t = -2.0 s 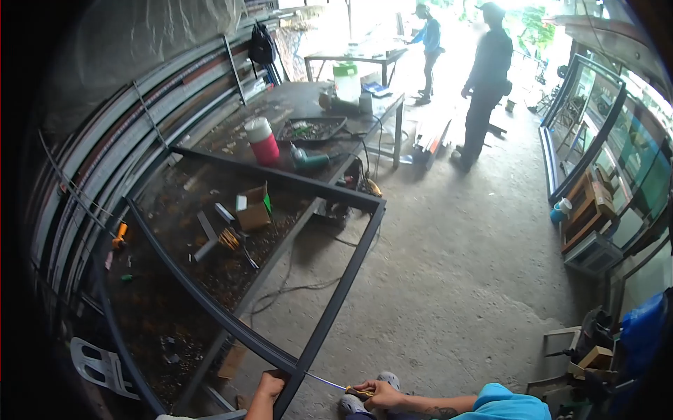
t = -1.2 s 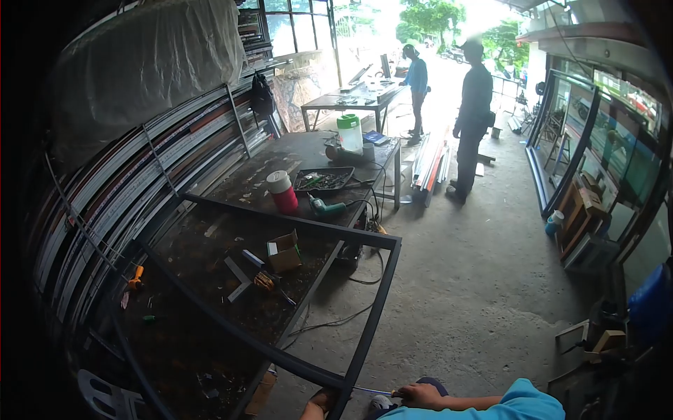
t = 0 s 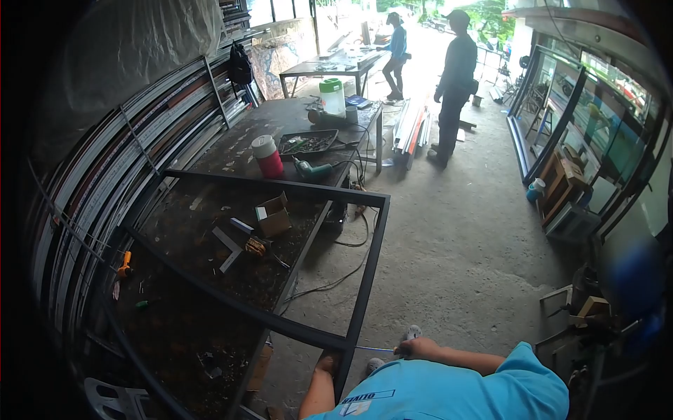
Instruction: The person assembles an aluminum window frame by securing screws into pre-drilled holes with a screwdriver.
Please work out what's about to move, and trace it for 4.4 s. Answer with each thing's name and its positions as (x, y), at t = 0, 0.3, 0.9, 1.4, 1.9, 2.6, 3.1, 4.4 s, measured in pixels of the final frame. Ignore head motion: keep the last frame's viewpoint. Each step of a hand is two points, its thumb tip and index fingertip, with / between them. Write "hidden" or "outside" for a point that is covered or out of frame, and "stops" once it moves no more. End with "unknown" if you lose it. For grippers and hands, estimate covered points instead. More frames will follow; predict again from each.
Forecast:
left hand: (339, 346)/(345, 343) (338, 348)/(345, 344) (337, 354)/(343, 348) (339, 354)/(344, 350) (332, 348)/(339, 345) (353, 337)/(349, 342) (354, 340)/(348, 346) (343, 354)/(329, 365)

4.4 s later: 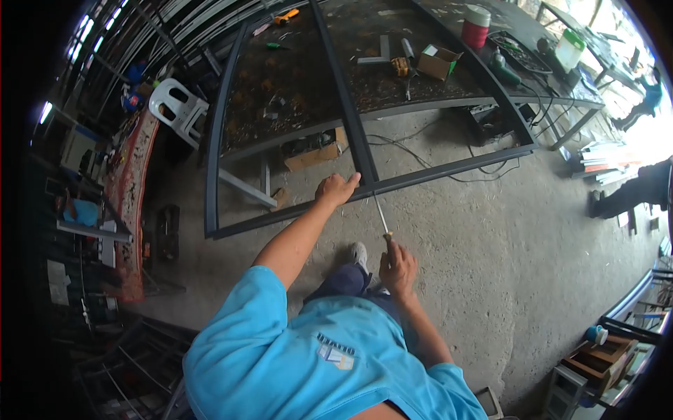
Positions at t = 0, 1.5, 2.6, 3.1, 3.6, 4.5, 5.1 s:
left hand: (359, 186)/(342, 184) (368, 155)/(354, 175) stops
right hand: (389, 256)/(394, 242) (383, 249)/(395, 240) (395, 241)/(386, 239) (395, 238)/(388, 242) (387, 244)/(389, 242) (383, 249)/(392, 241) (386, 251)/(391, 241)

